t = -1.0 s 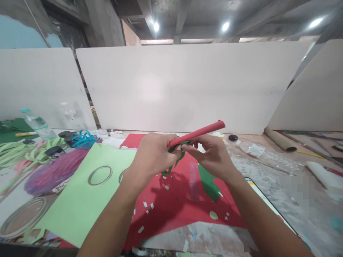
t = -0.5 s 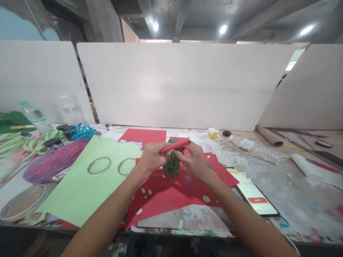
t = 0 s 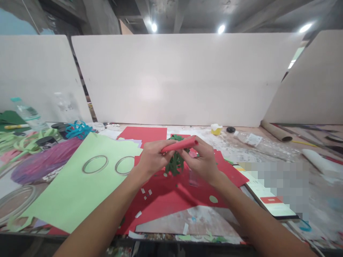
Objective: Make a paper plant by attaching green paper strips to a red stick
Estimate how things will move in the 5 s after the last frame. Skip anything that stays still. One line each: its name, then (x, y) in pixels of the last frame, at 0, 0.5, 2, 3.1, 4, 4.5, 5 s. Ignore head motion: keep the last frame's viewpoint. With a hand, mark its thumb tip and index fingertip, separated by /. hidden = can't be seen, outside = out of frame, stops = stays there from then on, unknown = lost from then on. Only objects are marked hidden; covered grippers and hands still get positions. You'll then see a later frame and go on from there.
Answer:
rolled red paper stick: (178, 145) (176, 144) (123, 79) (149, 138) (176, 147) (176, 150) (180, 148)
bunch of green paper strips: (175, 158) (172, 161) (180, 161) (155, 139) stops
left hand: (173, 149)/(178, 145) (174, 147)/(179, 143) (164, 89)/(156, 117) (159, 131)/(160, 142) (178, 150)/(178, 155) (178, 153)/(176, 158) (174, 152)/(179, 147)
right hand: (182, 149)/(180, 149) (183, 147)/(178, 146) (185, 145)/(181, 143) (167, 162)/(165, 164) (183, 146)/(182, 138) (182, 145)/(183, 147) (186, 145)/(187, 145)

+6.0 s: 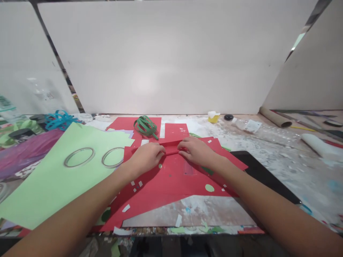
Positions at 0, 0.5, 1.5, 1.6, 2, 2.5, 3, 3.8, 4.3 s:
rolled red paper stick: (169, 148) (169, 152) (171, 157) (171, 157) (169, 156) (166, 157) stops
left hand: (162, 153)/(164, 159) (163, 159)/(165, 164) (165, 162)/(163, 168) (164, 162)/(163, 168) (157, 167)/(160, 168) (152, 167)/(155, 170) (150, 165)/(149, 172) (151, 163)/(156, 167) (154, 167)/(155, 168)
right hand: (180, 152)/(178, 153) (183, 154)/(182, 159) (184, 159)/(189, 163) (184, 159)/(188, 163) (185, 160)/(188, 163) (184, 161)/(187, 164) (184, 160)/(186, 162) (185, 163)/(189, 166) unknown

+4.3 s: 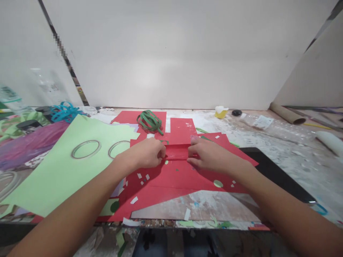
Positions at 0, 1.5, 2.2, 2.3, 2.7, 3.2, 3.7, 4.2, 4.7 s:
left hand: (161, 161)/(161, 162) (156, 159)/(161, 162) (164, 163)/(158, 168) (165, 162)/(158, 168) (160, 164)/(160, 170) (161, 165)/(160, 169) (160, 163)/(162, 168) (160, 165)/(158, 171) (157, 165)/(162, 170)

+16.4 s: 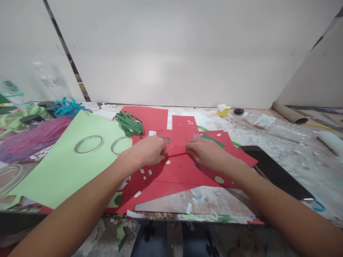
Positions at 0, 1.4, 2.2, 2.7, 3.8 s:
rolled red paper stick: (173, 154) (174, 154) (181, 148) (185, 136) (181, 132)
left hand: (164, 157)/(159, 161) (160, 154)/(165, 158) (171, 151)/(174, 151) (181, 140)/(174, 148) (180, 137)/(172, 143)
right hand: (191, 150)/(194, 158) (188, 151)/(187, 156) (190, 148)/(191, 153) (198, 132)/(195, 132) (207, 120)/(195, 123)

